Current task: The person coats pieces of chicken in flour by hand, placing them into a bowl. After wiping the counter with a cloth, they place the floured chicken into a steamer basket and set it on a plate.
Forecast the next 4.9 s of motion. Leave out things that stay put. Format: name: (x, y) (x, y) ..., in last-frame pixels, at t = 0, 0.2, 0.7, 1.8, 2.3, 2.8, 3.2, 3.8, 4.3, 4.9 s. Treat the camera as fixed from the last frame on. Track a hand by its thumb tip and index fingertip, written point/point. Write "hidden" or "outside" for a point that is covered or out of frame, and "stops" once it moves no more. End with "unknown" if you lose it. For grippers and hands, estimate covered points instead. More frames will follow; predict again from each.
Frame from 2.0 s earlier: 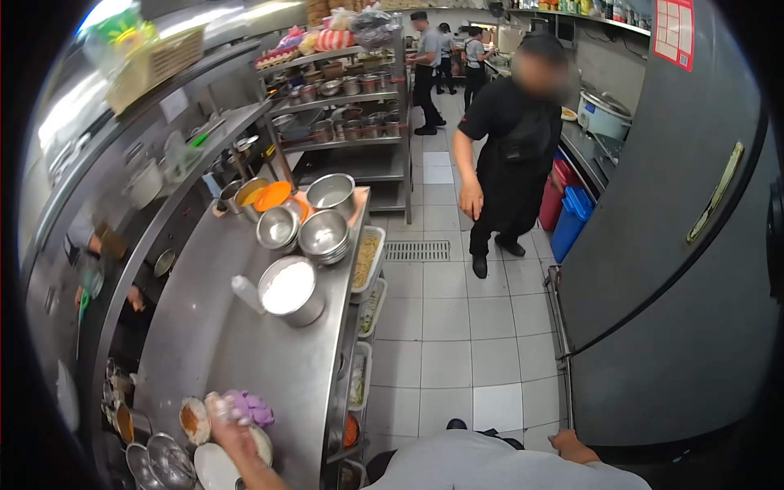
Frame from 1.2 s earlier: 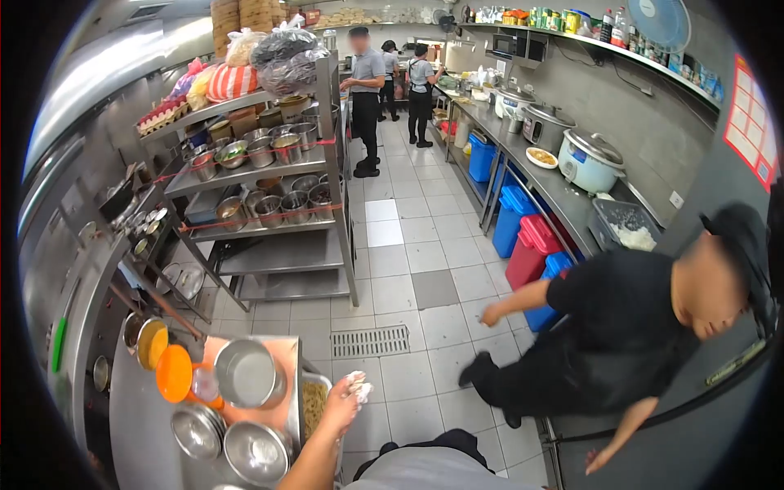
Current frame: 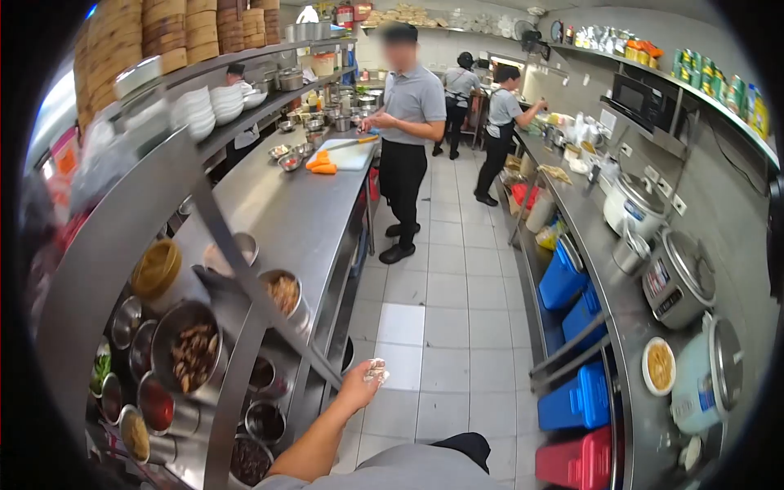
dark bamboo steamer basket: hidden hidden hidden hidden hidden hidden (355, 159) (355, 159) (365, 167) (298, 27)
left hand: (383, 376)/(379, 365) (385, 310)/(380, 304) (340, 240)/(336, 239) (308, 174)/(303, 177) (310, 185)/(304, 190) (309, 185)/(306, 187) (313, 200)/(309, 205) (320, 180)/(320, 184) (324, 166)/(321, 171) (311, 208)/(305, 212)
right hand: (505, 472)/(511, 473) (524, 405)/(530, 403) (472, 197)/(474, 195) (306, 42)/(303, 36) (257, 14)/(258, 6) (294, 36)/(294, 30) (337, 171)/(333, 171) (367, 155)/(362, 147) (369, 150)/(368, 143) (319, 27)/(315, 29)

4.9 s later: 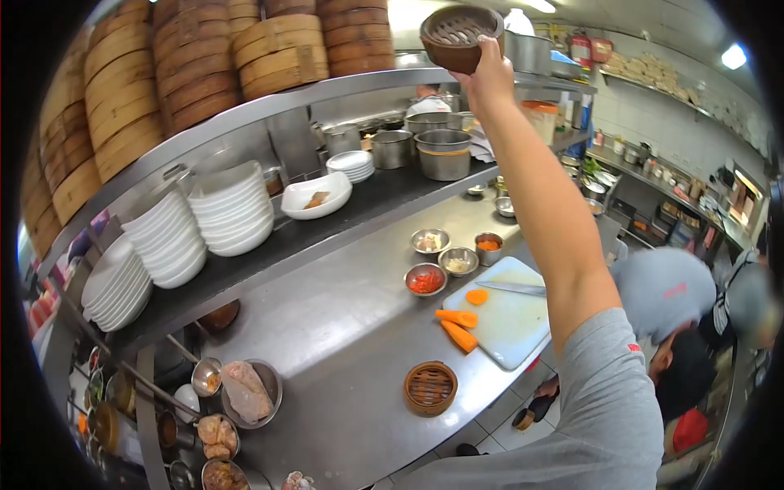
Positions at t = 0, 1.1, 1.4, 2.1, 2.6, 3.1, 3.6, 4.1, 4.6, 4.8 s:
light bamboo steamer basket: (430, 388) (430, 388) (430, 388) (430, 388) (432, 402) (468, 406) (518, 315) (563, 262) (546, 265) (546, 265)
small white plate: (349, 160) (348, 162) (372, 233) (430, 388) (437, 400) (471, 401) (520, 309) (564, 255) (547, 260) (547, 260)
left hand: (300, 482)/(298, 473) outside outside (341, 462)/(341, 458) (396, 432)/(397, 426) (462, 397)/(457, 392) (448, 352)/(443, 347) (465, 319)/(459, 317) (537, 267)/(527, 271) (538, 270)/(530, 270)
right hand: (483, 39)/(480, 45) (361, 170)/(364, 165) (364, 159)/(365, 143) (445, 421)/(437, 401) (457, 423)/(454, 407) (503, 405)/(494, 400) (540, 327)/(535, 312) (571, 269)/(573, 261) (584, 260)/(583, 247) (584, 257)/(582, 245)

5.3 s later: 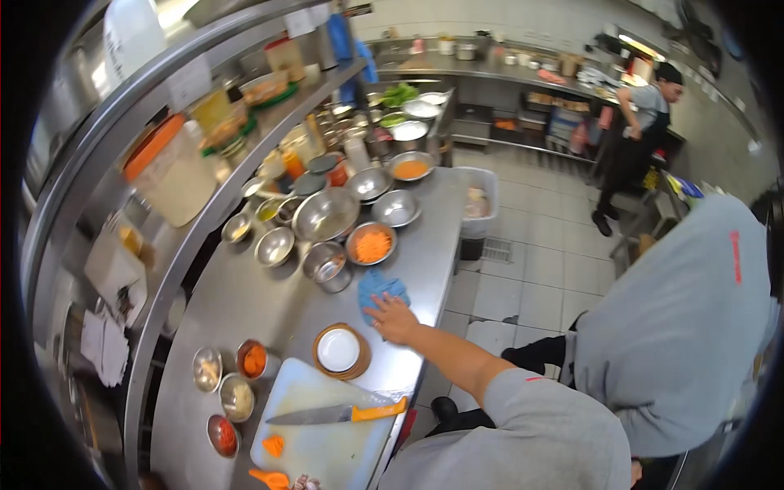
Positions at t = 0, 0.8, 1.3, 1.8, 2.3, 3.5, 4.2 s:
blue cloth: (382, 294) (394, 337) (394, 337) (394, 337) (385, 332) hidden (393, 339)
left hand: (309, 485)/(306, 476) (341, 481)/(340, 463) outside/(331, 477) outside/(317, 487) outside unknown
right hand: (375, 324)/(367, 309) (472, 430)/(477, 411) (534, 471)/(543, 461) (507, 428)/(515, 416) (376, 375)/(361, 360) outside unknown

